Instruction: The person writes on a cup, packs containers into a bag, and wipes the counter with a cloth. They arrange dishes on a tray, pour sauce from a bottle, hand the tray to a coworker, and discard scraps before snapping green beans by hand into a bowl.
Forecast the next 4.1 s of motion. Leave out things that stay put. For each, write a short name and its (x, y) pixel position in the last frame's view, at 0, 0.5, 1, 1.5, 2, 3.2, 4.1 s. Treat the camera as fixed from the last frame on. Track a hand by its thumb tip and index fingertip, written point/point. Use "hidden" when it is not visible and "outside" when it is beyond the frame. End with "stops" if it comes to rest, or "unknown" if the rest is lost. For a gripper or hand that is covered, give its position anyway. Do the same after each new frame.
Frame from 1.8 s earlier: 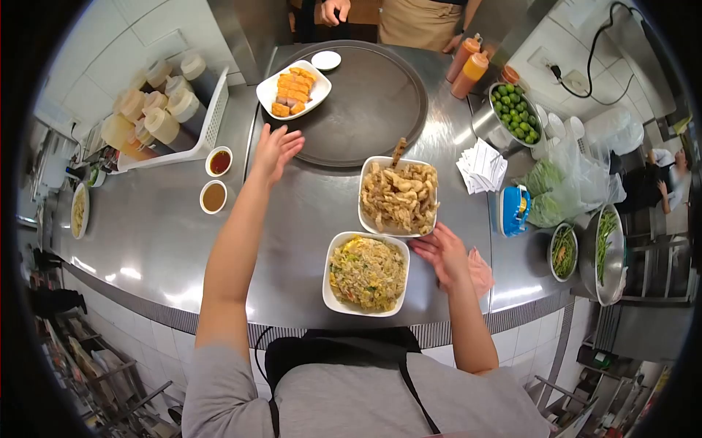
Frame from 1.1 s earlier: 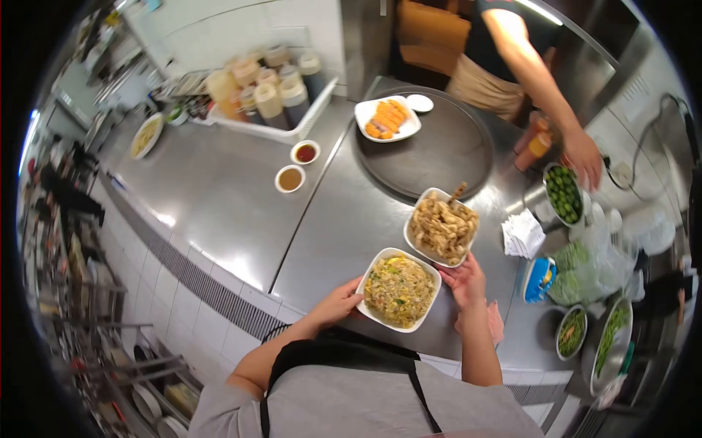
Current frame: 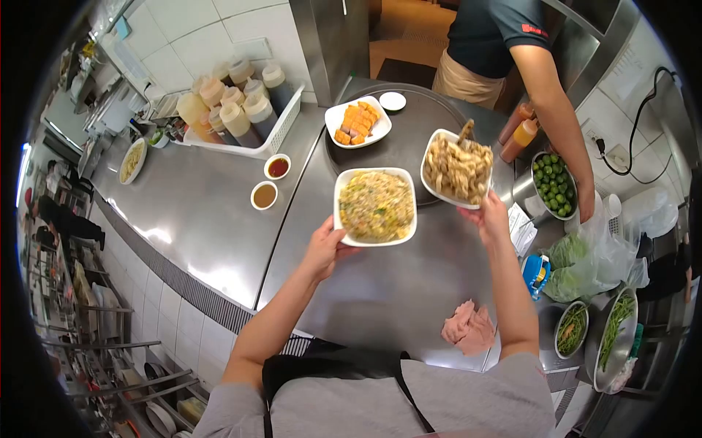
white bowl of fried rice: (375, 206) (415, 159) (429, 162) stops
white bowl of fried strips: (457, 169) (433, 112) (427, 109) stops
white bowl of beef and broccoli: hidden hidden hidden hidden hidden outside (133, 433)
left hand: (345, 227)/(350, 211) (396, 172)/(399, 162) (409, 175)/(412, 160) (392, 186)/(391, 175) (182, 372)/(183, 364) outside outside
right hand: (480, 195)/(474, 181) (451, 124)/(446, 119) (474, 130)/(474, 131) (460, 312)/(469, 306) (252, 297)/(240, 280) outside (140, 422)/(140, 422)

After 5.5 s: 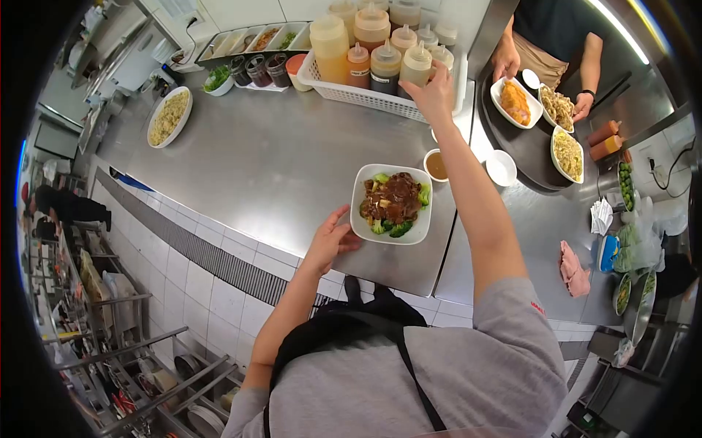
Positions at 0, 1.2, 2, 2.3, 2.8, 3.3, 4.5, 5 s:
white bowl of beef and broccoli: (392, 204) (373, 214) (373, 208) (381, 208) (407, 239) (513, 265) (534, 268) (530, 266)
squeeze bottle of amber sauce: (415, 72) (469, 211) (467, 135) (431, 61) (416, 74) stops
pink cloth: (574, 269) (574, 269) (574, 269) (574, 269) (579, 279) (571, 264) (559, 272) (542, 277)
left hand: (349, 223)/(349, 206) (359, 224)/(357, 197) (356, 225)/(356, 197) (360, 229)/(359, 205) (365, 248)/(373, 221) (473, 279)/(470, 252) (509, 279)/(496, 258) (507, 278)/(498, 258)
right hand: (401, 80)/(430, 62) (441, 202)/(425, 181) (454, 125)/(474, 101) (402, 59)/(440, 47) (573, 252)/(573, 250) (604, 282)/(602, 282) (596, 276)/(591, 270) (546, 266)/(542, 263)

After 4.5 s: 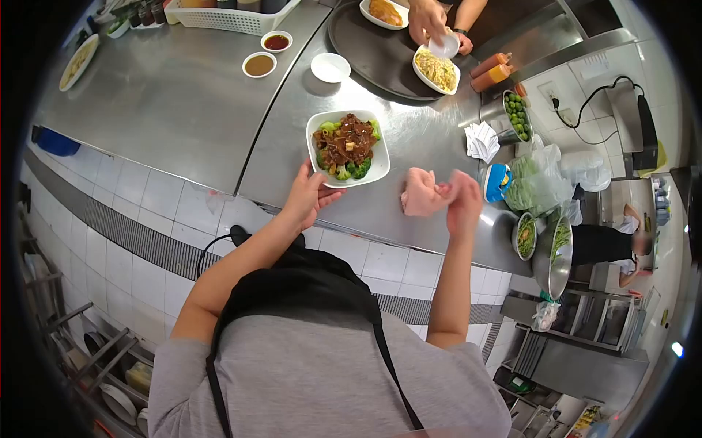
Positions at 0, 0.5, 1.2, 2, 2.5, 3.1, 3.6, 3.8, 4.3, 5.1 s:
white bowl of beef and broccoli: (348, 148) (347, 147) (354, 132) (353, 132) (354, 133) (361, 138) (354, 138) (355, 137) (352, 139) (362, 139)
pink cloth: (423, 193) (389, 197) (413, 215) (405, 144) (406, 147) (414, 161) (406, 178) (397, 185) (397, 175) (385, 180)
left hand: (326, 171)/(316, 154) (326, 173)/(320, 155) (320, 130)/(319, 128) (321, 135)/(322, 120) (322, 134)/(325, 120) (329, 137)/(333, 125) (321, 143)/(323, 129) (320, 142)/(321, 128) (320, 145)/(319, 130) (345, 158)/(332, 141)
right hand: (462, 178)/(454, 173) (384, 164)/(379, 161) (415, 180)/(415, 179) (379, 103)/(375, 100) (387, 120)/(378, 117) (414, 143)/(406, 143) (410, 149)/(410, 147) (386, 142)/(391, 145) (408, 156)/(414, 151) (399, 157)/(386, 164)

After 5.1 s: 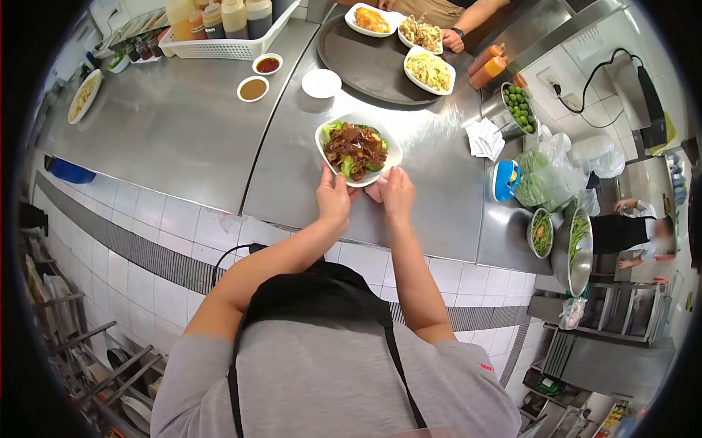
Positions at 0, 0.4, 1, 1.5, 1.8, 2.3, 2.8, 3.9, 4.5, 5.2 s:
white bowl of beef and broccoli: (358, 150) (369, 144) (369, 144) (374, 128) (368, 68) (367, 55) (374, 70) stops
pink cloth: (376, 189) (358, 204) (344, 213) (309, 176) (310, 178) (311, 177) (311, 176) (309, 172) stops
small empty white bowl: (321, 83) (321, 83) (321, 83) (321, 83) (321, 83) (321, 83) (321, 86) (556, 151) hidden hidden
left hand: (342, 171)/(328, 155) (356, 178)/(351, 169) (325, 204)/(331, 197) (292, 163)/(297, 153) (292, 163)/(298, 154) (293, 162)/(298, 153) (292, 165)/(299, 155) (292, 157)/(293, 148) stops
right hand: (395, 164)/(384, 173) (360, 193)/(362, 191) (375, 198)/(373, 197) (398, 154)/(388, 147) (385, 83)/(377, 82) (390, 68)/(381, 68) (323, 100)/(326, 101) (555, 153)/(553, 155) (523, 78)/(521, 72) (260, 102)/(235, 85)

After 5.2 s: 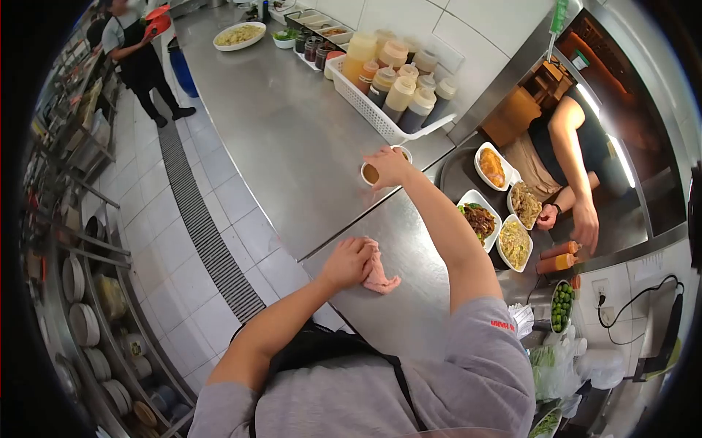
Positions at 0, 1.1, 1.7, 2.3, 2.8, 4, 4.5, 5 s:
pink cloth: (378, 274) (380, 271) (382, 272) (382, 271) (382, 273) (381, 189) stops
small cup of brown sauce: (371, 173) (458, 168) (465, 167) stops
small cup of red sauce: (401, 153) (401, 153) (399, 158) (452, 181) (449, 186) (466, 188) stops
left hand: (371, 258)/(373, 247) (372, 258)/(378, 247) (374, 257)/(378, 247) (372, 255)/(379, 246) (374, 255)/(380, 245) (385, 173)/(388, 157) stops
right hand: (376, 188)/(365, 157) (443, 156)/(450, 142) (394, 165)/(409, 153) (449, 185)/(460, 179) (448, 194)/(458, 171) (448, 297)/(472, 291) (445, 294)/(468, 284) (442, 294)/(454, 284)

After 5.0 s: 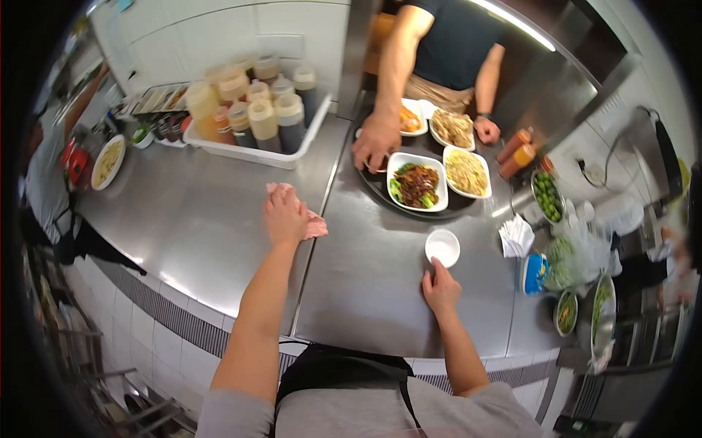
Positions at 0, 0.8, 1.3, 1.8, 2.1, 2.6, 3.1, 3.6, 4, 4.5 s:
pink cloth: (307, 221) (310, 224) (339, 252) (346, 259) (346, 260) (334, 271) (267, 243) stops
small empty white bowl: (442, 247) (515, 250) (582, 213) hidden hidden hidden hidden hidden hidden hidden
small empty white sauce cup: hidden hidden (593, 210) (568, 210) (543, 210) (464, 210) (342, 217) stops
squeeze bottle of dark sauce: (306, 91) (306, 91) (306, 91) (306, 91) (306, 91) (306, 91) (306, 91) (299, 79) (312, 88) (401, 111)
left hand: (301, 202)/(292, 187) (301, 201)/(293, 184) (336, 243)/(328, 228) (339, 245)/(330, 233) (341, 250)/(324, 237) (333, 260)/(329, 242) (263, 230)/(256, 211) stops
right hand: (429, 271)/(434, 256) (497, 265)/(501, 259) (581, 209)/(583, 211) (557, 203)/(557, 205) (563, 206)/(567, 203) (472, 225)/(475, 218) (328, 165)/(335, 139) (293, 80)/(307, 77) (301, 81)/(319, 75) (456, 78)/(432, 66)

